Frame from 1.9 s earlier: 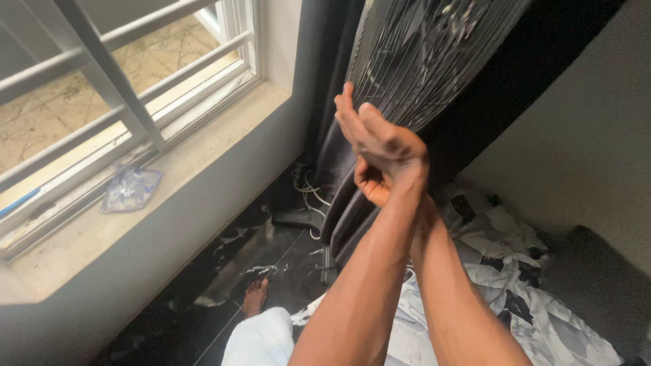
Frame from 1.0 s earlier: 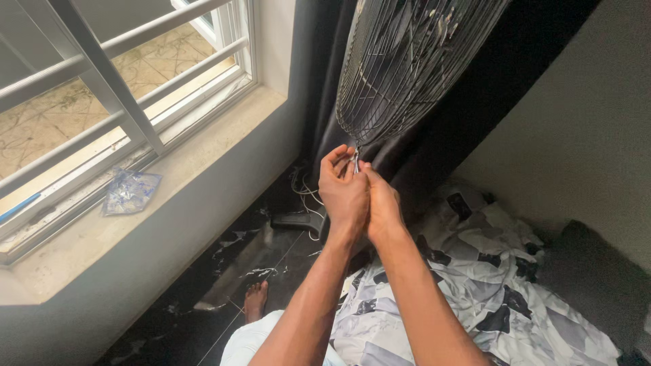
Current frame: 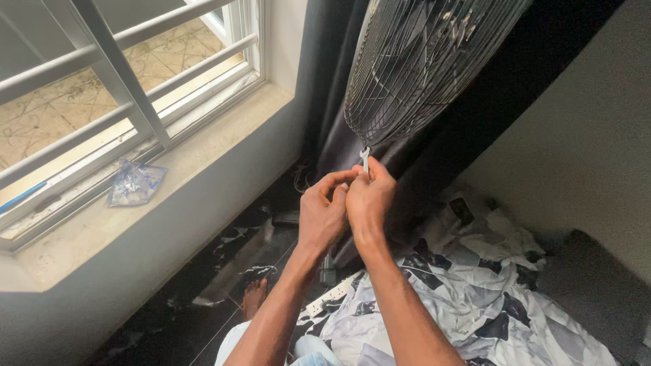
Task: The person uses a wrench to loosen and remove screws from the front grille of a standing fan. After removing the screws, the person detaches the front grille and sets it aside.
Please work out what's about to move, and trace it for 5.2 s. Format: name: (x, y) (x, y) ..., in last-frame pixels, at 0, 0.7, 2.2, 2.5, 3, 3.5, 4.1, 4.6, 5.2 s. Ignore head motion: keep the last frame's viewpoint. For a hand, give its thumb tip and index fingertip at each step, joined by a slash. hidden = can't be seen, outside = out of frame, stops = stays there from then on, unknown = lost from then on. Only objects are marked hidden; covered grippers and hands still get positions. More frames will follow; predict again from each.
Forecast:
small silver wrench: (366, 165) (362, 174) hidden hidden (369, 188) (361, 181) (362, 186) (371, 189) (364, 161)
left hand: (343, 185)/(354, 172) (368, 181)/(341, 140) (388, 84)/(357, 72) (370, 138)/(341, 102) (342, 188)/(334, 170) (354, 142)/(356, 136) (355, 144)/(358, 140) (355, 152)/(357, 145) (351, 152)/(354, 145)
right hand: (363, 171)/(365, 157) (364, 158)/(361, 151) (388, 135)/(376, 139) (378, 154)/(365, 157) (370, 188)/(360, 183) (365, 153)/(356, 147) (361, 150)/(359, 148) (368, 184)/(357, 176) (366, 171)/(358, 163)

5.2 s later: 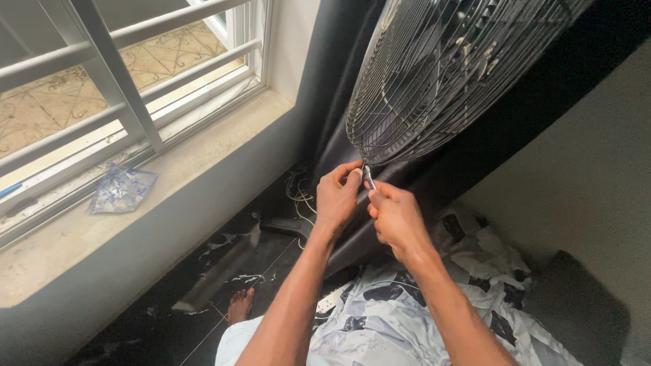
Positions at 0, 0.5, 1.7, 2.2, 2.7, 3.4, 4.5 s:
small silver wrench: (370, 182) (374, 174) (393, 181) (391, 176) (389, 166) (402, 160) (404, 207)
left hand: (357, 171)/(360, 163) (361, 174)/(360, 164) (371, 177)/(336, 131) (362, 170)/(345, 122) (381, 172)/(341, 120) (373, 162)/(342, 120) (362, 168)/(363, 159)
right hand: (372, 193)/(364, 183) (386, 191)/(380, 174) (393, 159)/(388, 167) (457, 153)/(459, 146) (473, 129)/(470, 122) (478, 118)/(464, 101) (411, 205)/(392, 205)

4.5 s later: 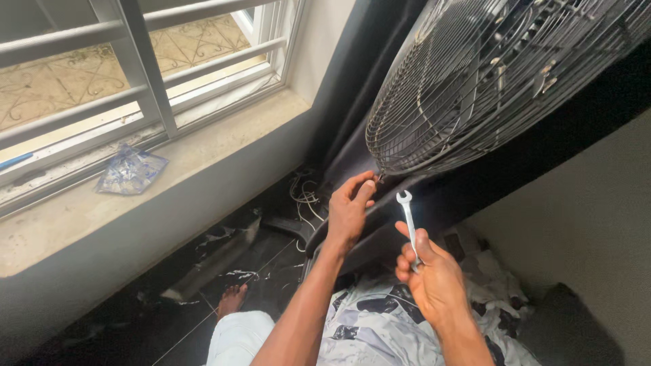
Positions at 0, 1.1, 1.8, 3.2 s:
small silver wrench: (410, 226) (374, 211) (389, 187) (376, 226)
left hand: (371, 183)/(372, 173) (366, 181)/(371, 190) (368, 174)/(369, 182) (367, 167)/(366, 161)
right hand: (418, 225)/(398, 222) (377, 186)/(367, 177) (376, 173)/(369, 169) (366, 229)/(358, 229)

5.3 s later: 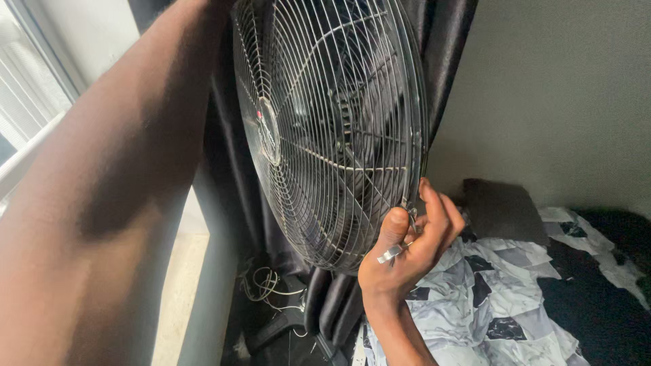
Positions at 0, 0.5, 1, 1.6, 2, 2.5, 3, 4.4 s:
small silver wrench: (394, 251) (484, 225) (519, 143) (504, 167) (495, 182) (485, 198) hidden hidden
round wire front fan grille: (305, 127) (320, 141) (358, 142) (348, 151) (341, 151) (366, 150) (344, 146) (345, 152)
black standing fan: (361, 127) (349, 132) (343, 111) (330, 114) (331, 118) (337, 124) (329, 120) (329, 125)
right hand: (396, 213)/(427, 186) (487, 190)/(479, 178) (519, 132)/(480, 142) (491, 145)/(473, 160) (491, 137)/(465, 165) (495, 120)/(464, 146) (495, 141)/(477, 176) (480, 151)/(472, 169)

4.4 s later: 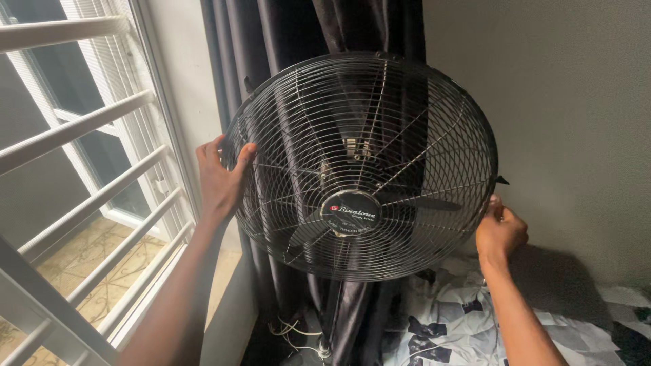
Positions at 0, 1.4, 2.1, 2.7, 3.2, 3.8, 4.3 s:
small silver wrench: hidden (454, 325) hidden hidden outside outside outside
round wire front fan grille: (356, 183) (321, 264) outside outside outside outside outside
left hand: (252, 149)/(222, 138) (152, 245)/(168, 248) outside outside outside outside outside
right hand: (493, 196)/(489, 214) (481, 246)/(460, 260) (453, 335)/(427, 338) outside outside outside outside

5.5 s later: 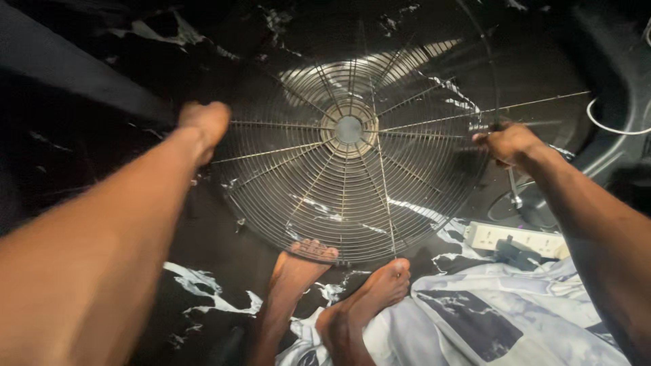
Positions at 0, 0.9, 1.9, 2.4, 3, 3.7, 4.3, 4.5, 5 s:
small silver wrench: (514, 187) (617, 233) (531, 241) (503, 210) hidden hidden hidden hidden hidden
round wire front fan grille: (349, 130) (466, 274) (466, 274) (330, 198) (386, 234) hidden hidden hidden hidden
left hand: (221, 111)/(207, 113) (555, 141)/(540, 131) (288, 173)/(289, 173) (191, 193)/(180, 199) (200, 172)/(210, 201) unknown
right hand: (474, 137)/(479, 143) outside/(628, 135) (522, 171)/(512, 159) (458, 148)/(479, 142) (585, 198)/(590, 213) unknown

